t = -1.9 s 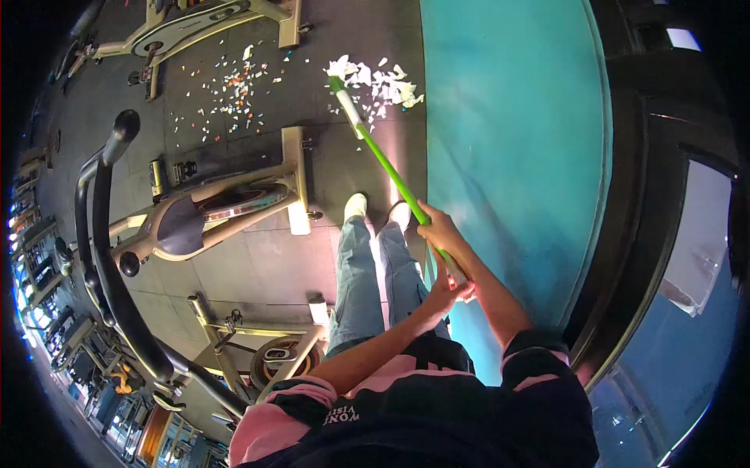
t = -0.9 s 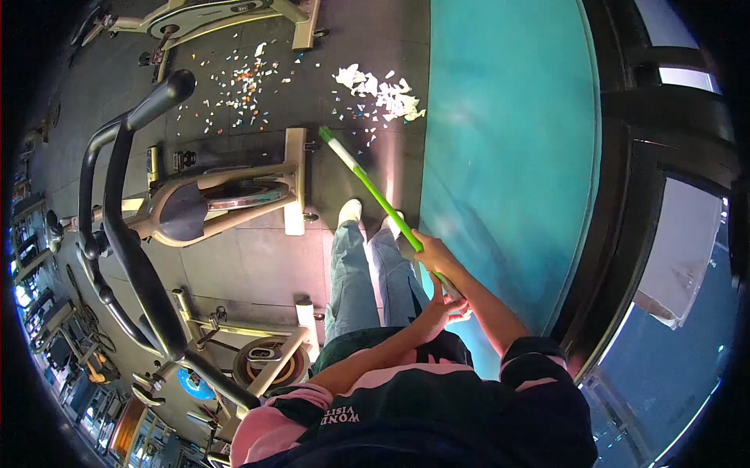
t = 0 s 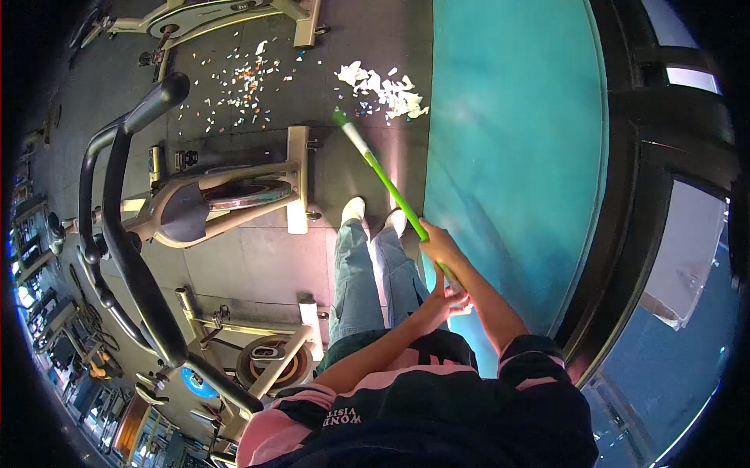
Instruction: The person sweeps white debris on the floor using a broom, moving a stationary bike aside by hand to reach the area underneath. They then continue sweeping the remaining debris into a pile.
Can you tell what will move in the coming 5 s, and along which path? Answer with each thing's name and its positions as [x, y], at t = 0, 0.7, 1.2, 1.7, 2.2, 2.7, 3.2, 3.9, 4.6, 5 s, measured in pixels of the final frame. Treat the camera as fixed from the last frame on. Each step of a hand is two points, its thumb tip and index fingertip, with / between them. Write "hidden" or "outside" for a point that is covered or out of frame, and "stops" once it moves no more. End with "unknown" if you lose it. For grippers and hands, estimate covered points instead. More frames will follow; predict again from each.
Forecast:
green broom: [390, 187] [389, 179] [401, 169] [405, 174] [412, 153] stops
left hand: [466, 293]/[440, 260] [460, 287]/[429, 258] [353, 234]/[350, 230] [327, 195]/[309, 194] [306, 192]/[297, 200] [313, 150]/[306, 158] [328, 131]/[315, 130] [340, 130]/[327, 125] [344, 133]/[330, 130] [362, 151]/[356, 148]
right hand: [422, 241]/[420, 212] [415, 239]/[415, 214] [424, 234]/[424, 222] [423, 227]/[425, 218] [427, 213]/[429, 209] [421, 206]/[427, 205] [420, 205]/[426, 204] [422, 208]/[426, 202] [427, 213]/[430, 206] [421, 207]/[425, 202]

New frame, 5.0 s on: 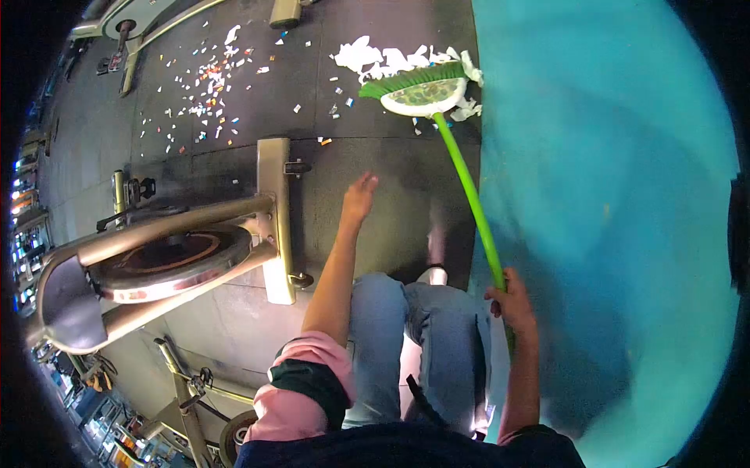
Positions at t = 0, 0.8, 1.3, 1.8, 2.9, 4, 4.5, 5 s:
green broom: [464, 175] [459, 264] [501, 335] hidden outside [276, 47] [304, 247] [494, 330]
left hand: [375, 177]/[365, 171] [411, 370]/[418, 345] unknown
right hand: [489, 290]/[496, 278] [501, 434]/[510, 393] [498, 438]/[503, 407] outside outside [438, 349]/[441, 288] [435, 403]/[460, 374] [537, 418]/[531, 394]

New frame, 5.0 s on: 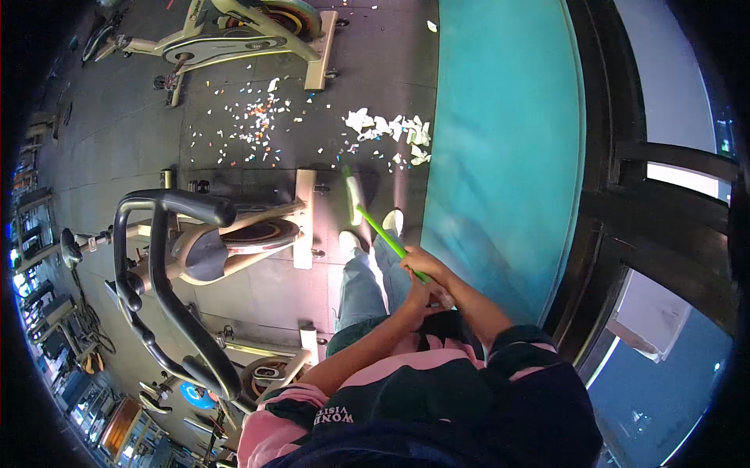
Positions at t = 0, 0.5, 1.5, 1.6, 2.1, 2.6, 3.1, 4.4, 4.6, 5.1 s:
green broom: [382, 233] [406, 207] [400, 184] [414, 192] [383, 190] [429, 192] [404, 175] [416, 148] [389, 143] [429, 132]
pile of white paper scraps: [390, 129] [390, 129] [395, 115] [394, 116] [386, 114] [386, 114] [393, 104] [366, 97] [361, 96] [355, 96]
left hand: [439, 283]/[428, 276] [472, 301]/[440, 272] [445, 270]/[433, 254] [459, 274]/[450, 257] [419, 247]/[411, 236] [454, 271]/[448, 250] [458, 261]/[428, 242] [433, 199]/[423, 185] [418, 198]/[409, 187] [446, 202]/[442, 188]
right hand: [401, 262]/[401, 260] [421, 261]/[421, 250] [405, 231]/[405, 230] [411, 233]/[416, 232] [385, 227]/[391, 223] [427, 233]/[433, 227] [419, 222]/[416, 211] [408, 174]/[410, 177] [392, 180]/[396, 178] [424, 171]/[436, 163]

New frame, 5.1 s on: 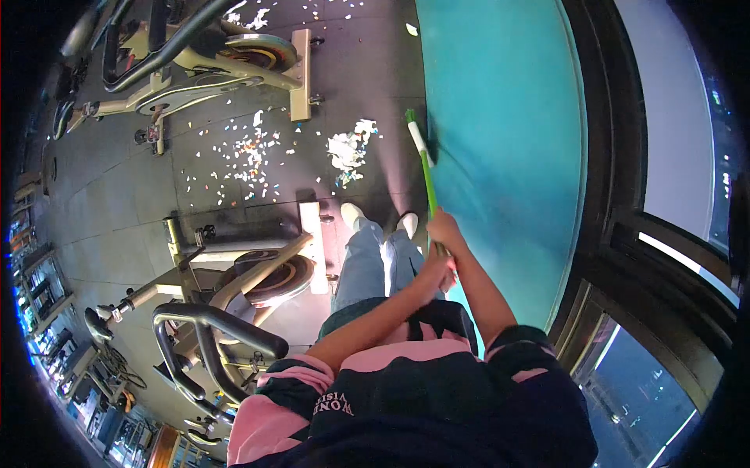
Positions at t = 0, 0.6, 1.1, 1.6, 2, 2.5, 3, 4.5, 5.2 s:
green broom: [429, 187] [390, 199] [396, 188] [420, 186] [381, 191] [422, 154] [380, 184] [389, 168] [391, 188]
pile of white paper scraps: [349, 150] [330, 159] [333, 155] [333, 155] [333, 155] [333, 155] [328, 156] [320, 156] [320, 156]
left hand: [452, 267]/[447, 250] [444, 277]/[434, 262] [429, 253]/[418, 236] [464, 274]/[443, 253] [414, 261]/[397, 238] [449, 239]/[426, 212] [436, 253]/[419, 233] [409, 218]/[398, 203] [417, 244]/[413, 231]
right hand: [428, 222]/[438, 209] [411, 240]/[412, 227] [404, 224]/[407, 213] [433, 233]/[435, 219] [387, 223]/[388, 216] [427, 191]/[433, 178] [399, 223]/[402, 210] [392, 195]/[398, 178] [397, 216]/[400, 204]

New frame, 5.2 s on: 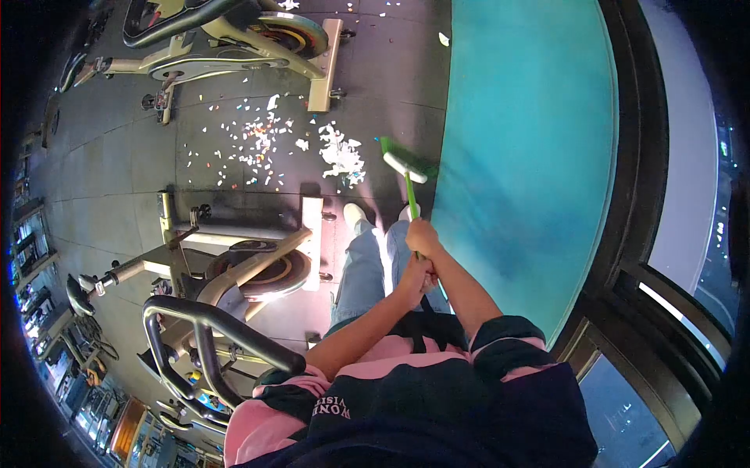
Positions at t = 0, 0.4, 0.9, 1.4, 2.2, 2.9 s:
green broom: [412, 202] [398, 205] [376, 204] [426, 183] [406, 197] [384, 210]
pile of white paper scraps: [341, 156] [341, 156] [336, 155] [312, 158] stops
left hand: [434, 264]/[430, 249] [451, 295]/[438, 270] [422, 273]/[397, 252] [442, 256]/[434, 235] [441, 280]/[425, 253] [445, 302]/[412, 281]
right hand: [412, 230]/[416, 218] [418, 255]/[420, 230] [387, 243]/[388, 233] [425, 214]/[429, 203] [414, 239]/[416, 223] [403, 261]/[403, 239]

